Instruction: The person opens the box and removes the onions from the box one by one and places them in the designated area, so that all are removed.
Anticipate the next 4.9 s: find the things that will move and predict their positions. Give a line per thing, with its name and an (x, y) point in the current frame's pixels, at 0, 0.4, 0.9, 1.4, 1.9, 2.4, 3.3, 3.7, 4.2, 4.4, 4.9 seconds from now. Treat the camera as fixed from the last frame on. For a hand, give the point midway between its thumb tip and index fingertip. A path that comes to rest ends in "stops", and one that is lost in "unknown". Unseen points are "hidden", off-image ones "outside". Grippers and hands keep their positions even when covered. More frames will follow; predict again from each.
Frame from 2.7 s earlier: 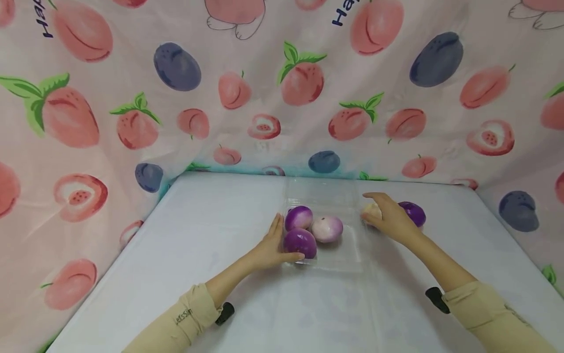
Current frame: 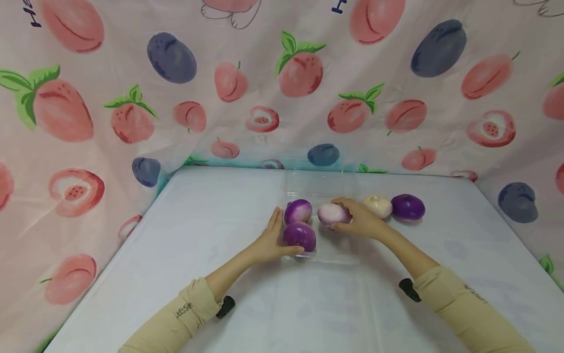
pale lilac and white onion: (333, 215) (339, 213) (357, 211) (380, 207) (400, 206) (421, 205) (441, 209) (446, 204) (444, 202) (443, 203) (440, 209)
right hand: (333, 215) (342, 213) (355, 209) (377, 207) (398, 205) (420, 202) (444, 207) (450, 200) (449, 198) (447, 200) (445, 206)

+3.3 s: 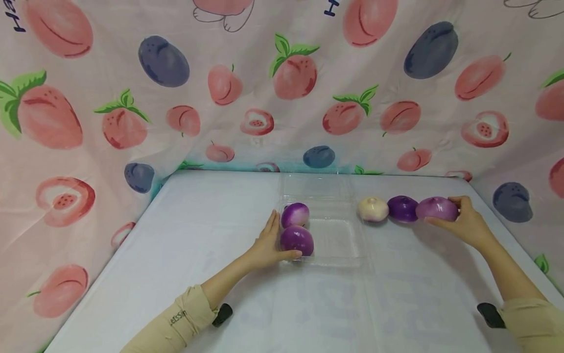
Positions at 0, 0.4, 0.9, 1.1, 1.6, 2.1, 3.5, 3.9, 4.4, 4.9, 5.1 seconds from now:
right hand: (440, 208) (446, 201) (445, 199) (443, 201) (441, 207) (443, 207) (375, 201) (346, 211) (316, 224) (306, 231) (305, 232)

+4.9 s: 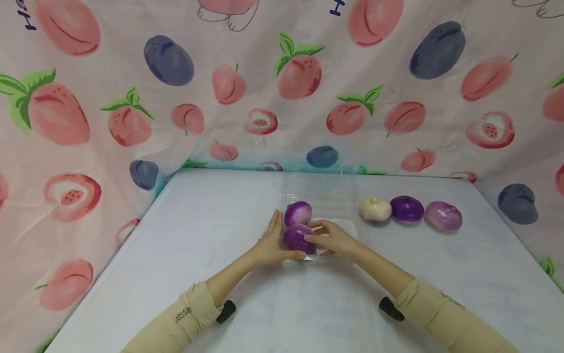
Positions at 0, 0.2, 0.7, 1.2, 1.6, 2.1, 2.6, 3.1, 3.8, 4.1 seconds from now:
purple and cream onion: (300, 239) (299, 240) (301, 239) (309, 236) (318, 228) (331, 228) (340, 226) (352, 219) (376, 222) (388, 223)
right hand: (308, 231) (307, 232) (307, 233) (313, 228) (323, 221) (333, 220) (342, 221) (354, 215) (378, 221) (390, 221)

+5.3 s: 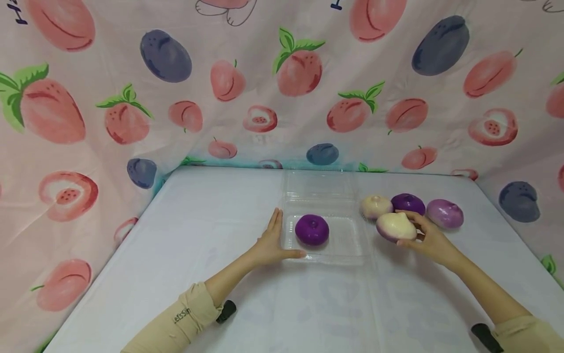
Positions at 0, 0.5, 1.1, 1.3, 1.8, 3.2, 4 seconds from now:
purple and cream onion: (396, 227) (394, 235) (386, 235) stops
right hand: (398, 227) (394, 233) (385, 234) (386, 234) (386, 234) (376, 218) (332, 222)

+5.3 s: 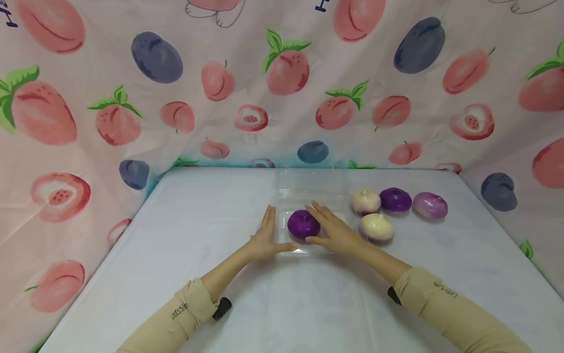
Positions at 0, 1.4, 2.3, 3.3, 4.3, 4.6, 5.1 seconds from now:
deep purple onion with white patch: (303, 225) (303, 231) (328, 220) (379, 211) (411, 216) (411, 221) (410, 224)
right hand: (307, 222) (305, 231) (330, 218) (383, 211) (413, 216) (412, 219) (409, 222)

